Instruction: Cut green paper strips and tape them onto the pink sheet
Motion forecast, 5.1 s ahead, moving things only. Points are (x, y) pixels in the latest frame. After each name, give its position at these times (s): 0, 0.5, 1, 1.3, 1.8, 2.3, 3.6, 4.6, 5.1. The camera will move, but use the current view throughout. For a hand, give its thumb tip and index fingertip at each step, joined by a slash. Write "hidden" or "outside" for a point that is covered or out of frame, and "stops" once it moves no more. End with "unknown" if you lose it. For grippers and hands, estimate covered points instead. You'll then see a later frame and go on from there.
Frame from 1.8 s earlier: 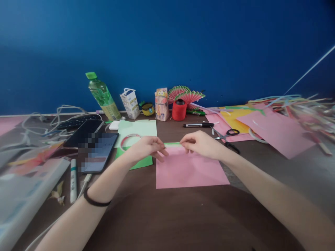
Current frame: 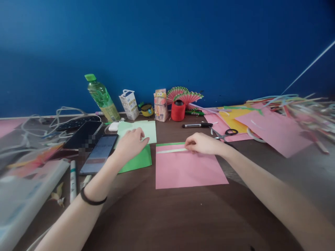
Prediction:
white tape roll: (133, 142) (137, 141) (162, 129) (168, 135) (165, 135) (166, 137) (166, 144) (164, 142) (163, 143)
black-handled scissors: (225, 136) (225, 136) (225, 136) (225, 136) (225, 136) (225, 136) (224, 137) (221, 117) (194, 117)
left hand: (149, 139)/(145, 140) (140, 143)/(137, 145) (161, 135)/(163, 137) (171, 144)/(175, 138) (171, 146)/(176, 138) (171, 147)/(174, 138) (169, 145)/(164, 146) (167, 143)/(162, 145) (166, 143)/(161, 144)
right hand: (188, 148)/(188, 151) (186, 147)/(186, 149) (183, 137)/(177, 135) (181, 139)/(171, 133) (180, 143)/(169, 139) (177, 142)/(172, 140) (229, 135)/(225, 131) (223, 121)/(215, 121) (203, 123)/(194, 117)

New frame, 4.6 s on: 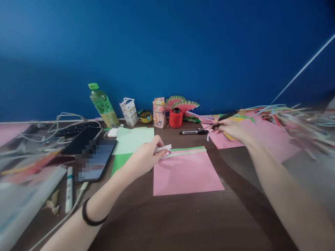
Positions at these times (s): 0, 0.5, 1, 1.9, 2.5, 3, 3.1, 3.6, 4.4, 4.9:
white tape roll: (163, 149) (161, 149) (157, 143) (162, 149) (163, 150) (163, 149) (163, 150) (163, 150) (159, 152) (168, 147)
black-handled scissors: (216, 125) (191, 125) (194, 132) (192, 152) (192, 153) (192, 153) (192, 153) (192, 152) (199, 137) (215, 132)
left hand: (166, 150)/(161, 152) (164, 149)/(159, 150) (160, 145)/(157, 145) (162, 151)/(163, 149) (164, 152)/(165, 150) (165, 152)/(163, 149) (165, 152)/(164, 150) (165, 153)/(164, 149) (162, 145)/(164, 147) (163, 146)/(165, 139)
right hand: (218, 129)/(211, 129) (199, 131)/(191, 125) (200, 133)/(198, 133) (197, 160)/(188, 158) (197, 162)/(188, 159) (197, 162)/(187, 157) (198, 163)/(187, 157) (199, 161)/(188, 157) (199, 143)/(196, 139) (218, 132)/(218, 129)

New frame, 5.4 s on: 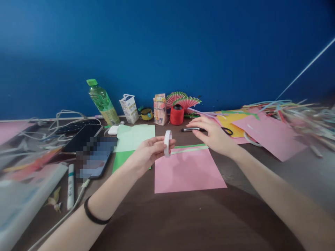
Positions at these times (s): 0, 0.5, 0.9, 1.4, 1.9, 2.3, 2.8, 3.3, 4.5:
white tape roll: (167, 143) (168, 143) (168, 146) (169, 146) (168, 143) (167, 143) (167, 142) (167, 142) (172, 151)
left hand: (169, 144)/(171, 140) (171, 146)/(171, 143) (169, 143)/(167, 146) (175, 148)/(173, 142) (178, 149)/(172, 138) (176, 148)/(172, 137) (176, 150)/(174, 136) (174, 150)/(174, 135) (179, 152)/(183, 150)
right hand: (196, 131)/(186, 128) (183, 152)/(168, 141) (180, 154)/(169, 151) (180, 152)/(179, 156) (181, 155)/(176, 158) (180, 156)/(176, 160) (180, 157)/(176, 161) (179, 159)/(176, 162) (184, 150)/(183, 151)

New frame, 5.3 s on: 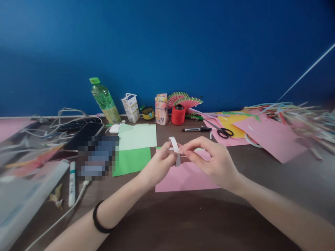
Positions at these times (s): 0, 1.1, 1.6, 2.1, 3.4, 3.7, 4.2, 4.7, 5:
white tape roll: (174, 151) (180, 155) (175, 147) (147, 143) stops
pale green paper strip: (186, 150) (186, 150) (186, 150) (186, 150) (186, 150) (195, 149) stops
piece of white tape: hidden hidden (192, 140) (181, 140) (186, 146) (185, 148) stops
left hand: (179, 151)/(183, 149) (184, 157)/(188, 159) (178, 152)/(182, 151) (151, 144)/(151, 145) (179, 147)/(180, 150) (178, 150)/(179, 152) stops
right hand: (186, 151)/(186, 153) (192, 141)/(194, 144) (196, 132)/(197, 136) (187, 138)/(188, 138) (191, 143)/(195, 145) (190, 147)/(193, 149) (190, 149)/(191, 151) stops

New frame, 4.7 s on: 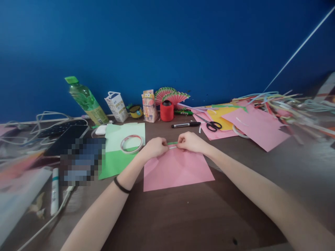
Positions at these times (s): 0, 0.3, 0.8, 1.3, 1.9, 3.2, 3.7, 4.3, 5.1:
white tape roll: (131, 144) (131, 144) (131, 144) (131, 144) (131, 144) (135, 144) (152, 128) (165, 132) (165, 137)
pale green paper strip: (173, 148) (173, 147) (173, 147) (172, 147) (171, 147) (153, 149) (153, 151) (158, 150) (158, 150)
left hand: (166, 149)/(167, 151) (168, 148)/(167, 150) (170, 148)/(167, 150) (166, 148)/(165, 147) (166, 148)/(165, 147) (140, 147)/(138, 146) (152, 134)/(151, 132) (164, 142)/(162, 140) (167, 137)/(169, 144)
right hand: (179, 146)/(181, 148) (180, 146)/(181, 148) (181, 147)/(181, 148) (180, 146)/(182, 144) (178, 146)/(184, 145) (176, 141)/(181, 143) (173, 147)/(176, 142) (175, 133)/(167, 122) (172, 134)/(172, 137)

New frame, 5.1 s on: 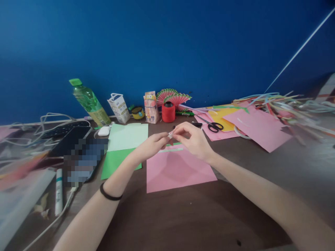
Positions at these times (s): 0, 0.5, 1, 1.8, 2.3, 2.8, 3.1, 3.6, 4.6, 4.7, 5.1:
white tape roll: (167, 138) (168, 138) (164, 142) (142, 129) (137, 139) stops
pale green paper strip: (163, 151) (163, 151) (163, 151) (163, 151) (163, 151) (163, 151) (156, 152) (156, 152) (159, 151) stops
short piece of white tape: hidden hidden (172, 138) (171, 133) (171, 137) (173, 144) (174, 149) (175, 149) stops
left hand: (170, 137)/(171, 145) (168, 138)/(169, 147) (169, 137)/(167, 146) (153, 135)/(153, 137) (168, 138)/(166, 140) (167, 146)/(168, 148) (169, 148)/(169, 152) (171, 148)/(171, 150) (172, 145)/(172, 151) stops
right hand: (175, 135)/(175, 137) (176, 136)/(176, 139) (178, 137)/(178, 140) (178, 136)/(174, 133) (178, 139)/(172, 137) (183, 149)/(181, 147) (183, 148)/(180, 147) (183, 145)/(182, 148) (186, 145)/(185, 147) stops

